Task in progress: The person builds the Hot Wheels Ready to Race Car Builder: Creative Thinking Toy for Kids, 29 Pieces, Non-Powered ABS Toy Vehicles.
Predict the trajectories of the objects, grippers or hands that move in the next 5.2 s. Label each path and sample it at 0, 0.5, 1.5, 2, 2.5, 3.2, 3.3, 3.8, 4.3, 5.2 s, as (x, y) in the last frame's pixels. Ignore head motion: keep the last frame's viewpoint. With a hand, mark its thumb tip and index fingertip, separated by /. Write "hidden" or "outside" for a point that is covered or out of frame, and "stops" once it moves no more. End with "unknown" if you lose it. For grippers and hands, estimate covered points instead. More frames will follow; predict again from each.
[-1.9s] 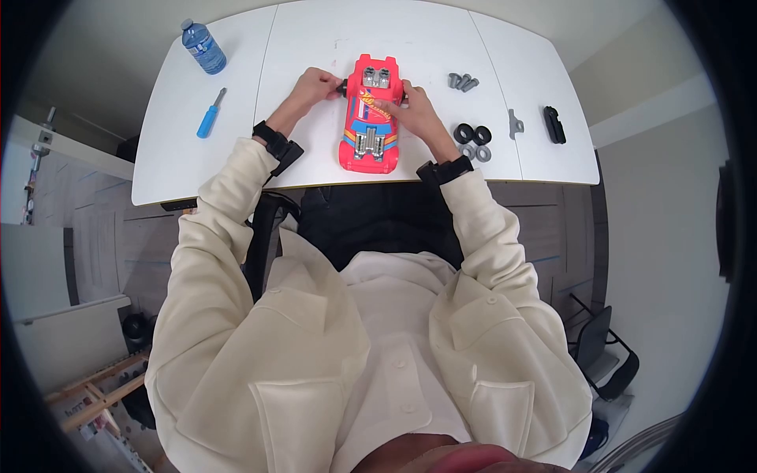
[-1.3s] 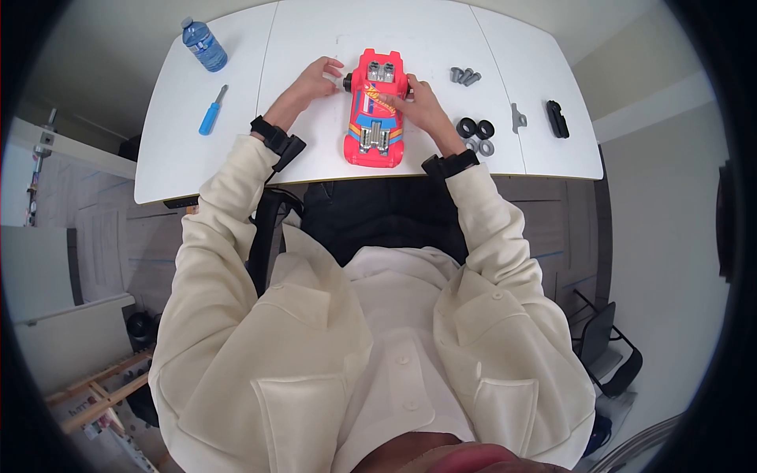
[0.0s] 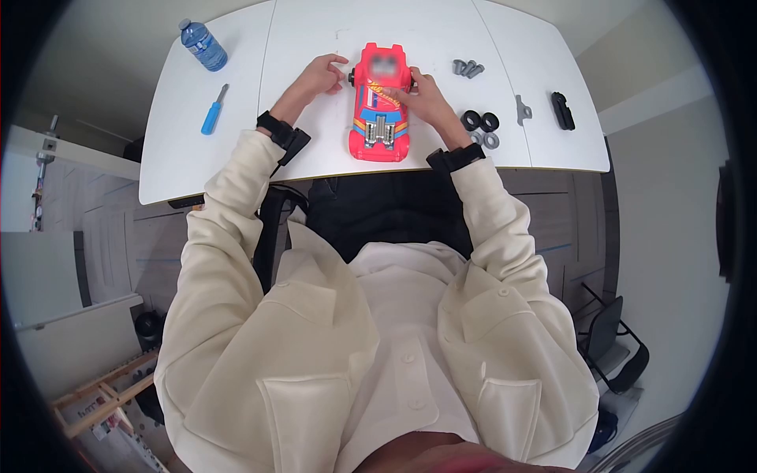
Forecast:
black toy tire: (471, 121) (471, 121) (471, 121) (471, 121) (471, 121) (459, 113) (436, 121) (415, 136) (416, 138) hidden
left hand: (343, 64)/(348, 60) (345, 78)/(351, 65) (349, 70)/(354, 66) (346, 71)/(353, 58) (399, 88)/(408, 69) (394, 88)/(404, 63) (393, 87)/(400, 59) (395, 80)/(397, 50) (394, 64)/(397, 46) (394, 62)/(396, 47)
right hand: (380, 90)/(403, 72) (381, 89)/(404, 70) (379, 90)/(406, 70) (381, 89)/(405, 70) (402, 93)/(419, 69) (457, 118)/(457, 101) (436, 125)/(436, 107) (420, 139)/(419, 123) (420, 140)/(418, 126) (485, 117)/(489, 103)

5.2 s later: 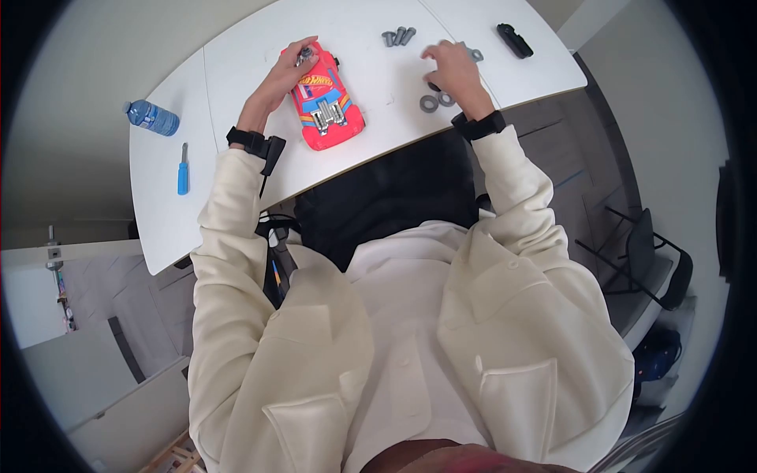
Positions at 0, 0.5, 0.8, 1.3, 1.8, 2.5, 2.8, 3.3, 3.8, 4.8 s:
black toy tire: (435, 83) (376, 75) (329, 89) (286, 135) (314, 130) hidden hidden hidden hidden hidden
gray wheel rim: (428, 103) hidden hidden hidden hidden (429, 98) (411, 93) (378, 101) (369, 108) hidden
left hand: (318, 52)/(316, 38) (316, 60)/(319, 42) (319, 102)/(333, 64) (285, 144)/(282, 120) (307, 143)/(302, 124) (309, 94)/(297, 70) (322, 104)/(297, 85) (326, 115)/(305, 89) (318, 123)/(302, 89) (358, 124)/(360, 108)
right hand: (430, 68)/(428, 53) (372, 85)/(369, 61) (327, 96)/(332, 72) (354, 116)/(358, 82) (360, 127)/(359, 112) (432, 91)/(425, 74) (419, 89)/(418, 83) (380, 99)/(367, 91) (372, 111)/(360, 90) (413, 37)/(407, 28)

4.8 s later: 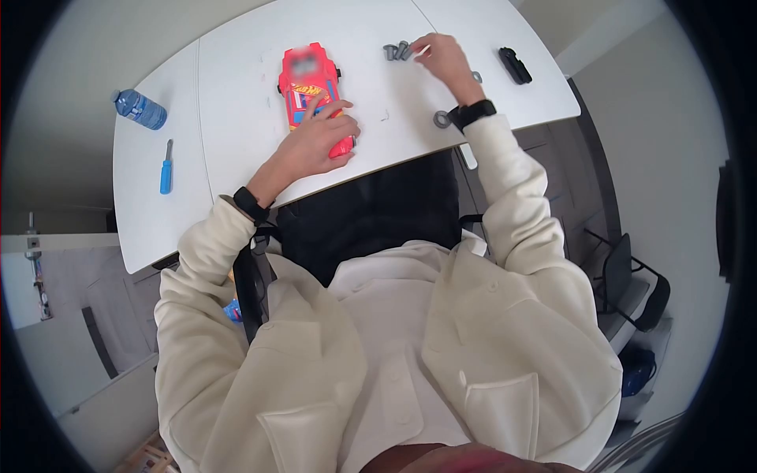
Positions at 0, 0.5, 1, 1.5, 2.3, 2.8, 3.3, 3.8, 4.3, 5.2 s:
gray wheel rim: (442, 119) (442, 119) (442, 119) (442, 119) (442, 119) (442, 119) (442, 119) (442, 119) (442, 119) (294, 123)
gray toy screw: (410, 51) (418, 60) (371, 130) (362, 129) (363, 131) (363, 132) hidden hidden hidden hidden
gray toy screw: (401, 50) (401, 50) (401, 50) (401, 50) (401, 50) (401, 50) (400, 49) (342, 79) (285, 110) (277, 141)
left hand: (349, 149)/(353, 133) (351, 152)/(352, 141) (353, 151)/(355, 140) (353, 150)/(354, 123) (353, 152)/(358, 124) (352, 152)/(360, 120) (340, 126)/(347, 91) (306, 102)/(306, 70) (291, 119)/(299, 95) (285, 139)/(274, 120)
right hand: (413, 59)/(408, 48) (425, 58)/(419, 51) (379, 133)/(374, 124) (362, 120)/(362, 121) (361, 136)/(363, 136) (363, 136)/(362, 136) (398, 43)/(390, 35) (351, 70)/(343, 56) (420, 98)/(421, 82) (285, 127)/(291, 116)

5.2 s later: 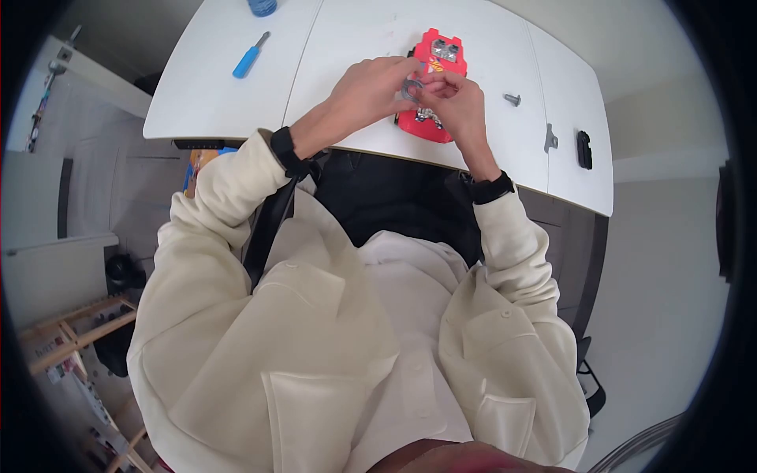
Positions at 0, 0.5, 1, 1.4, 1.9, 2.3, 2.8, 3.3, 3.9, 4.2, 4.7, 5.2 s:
red Hot Wheels toy car: (433, 86) (434, 87) (431, 87) (433, 84) (433, 85) (436, 84) (436, 85) (436, 85) (436, 84) (437, 85) (437, 87) (448, 75)
gray wheel rim: (410, 89) (385, 106) (396, 111) (396, 114) (398, 113) (400, 114) (399, 114) (400, 114) (403, 116) (400, 117) (402, 118) (432, 96)
gray toy screw: (402, 93) (375, 104) (391, 108) (393, 100) (385, 110) (393, 116) (396, 116) (397, 117) (403, 119) (401, 119) (403, 120) (444, 102)
left hand: (411, 97)/(413, 75) (384, 116)/(388, 99) (392, 115)/(395, 106) (391, 104)/(391, 99) (379, 105)/(386, 101) (390, 108)/(388, 105) (383, 99)/(391, 83) (389, 108)/(399, 87) (397, 113)/(408, 86) (397, 110)/(405, 91) (396, 112)/(406, 79) (417, 102)/(456, 77)
right hand: (416, 87)/(422, 82) (445, 106)/(474, 88) (436, 116)/(457, 99) (408, 124)/(466, 80) (414, 121)/(473, 86) (416, 125)/(457, 101) (418, 127)/(459, 102) (419, 128)/(457, 101) (420, 130)/(459, 101) (419, 130)/(459, 101) (416, 135)/(461, 96) (436, 119)/(478, 80)

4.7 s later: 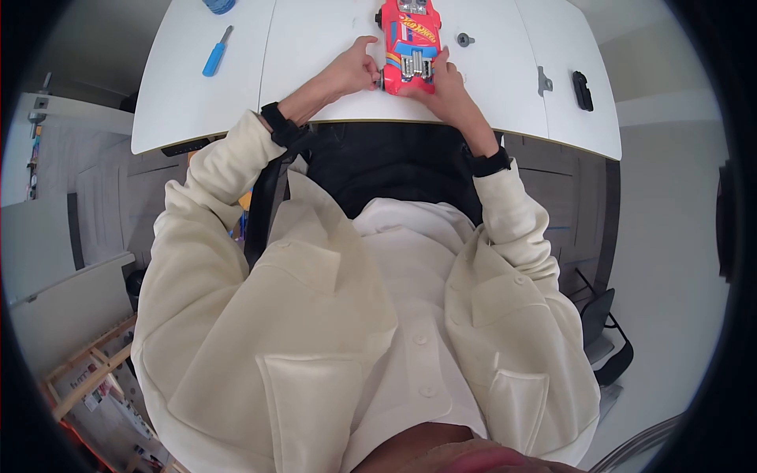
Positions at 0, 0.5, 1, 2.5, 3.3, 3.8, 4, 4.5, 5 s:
red Hot Wheels toy car: (410, 43) (419, 28) (422, 47) (406, 45) (396, 45) stops
gray wheel rim: (380, 80) (406, 52) (461, 30) hidden hidden hidden hidden hidden hidden
gray toy screw: (377, 80) (405, 52) hidden hidden hidden hidden hidden hidden hidden
flat gray bracket: (544, 82) (544, 82) (544, 82) (544, 82) (544, 82) (542, 78) (528, 77) (522, 79) (466, 79)
left hand: (371, 75)/(377, 41) (387, 59)/(423, 26) (401, 29)/(413, 19) (428, 59)/(448, 33) (402, 70)/(439, 44) (406, 78)/(439, 47) stops
right hand: (397, 95)/(438, 47) (413, 74)/(451, 28) (445, 64)/(431, 61) (442, 59)/(422, 74) (490, 47)/(491, 38) (542, 88)/(547, 76) (545, 83)/(538, 74) (517, 76)/(532, 78) (465, 80)/(464, 63)

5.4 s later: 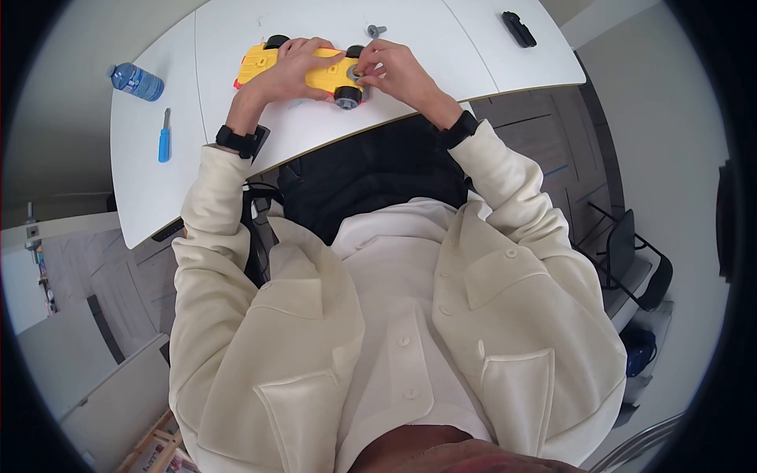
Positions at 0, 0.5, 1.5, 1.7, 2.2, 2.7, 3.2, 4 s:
short gray toy screw: (376, 31) (375, 30) (356, 72) (354, 71) (351, 74) (351, 75) (350, 77) hidden
right hand: (363, 76)/(360, 66) (384, 34)/(373, 25) (370, 69)/(365, 59) (367, 74)/(362, 65) (366, 75)/(347, 62) (365, 71)/(360, 65) (365, 77)/(355, 70) (351, 113)/(358, 82)

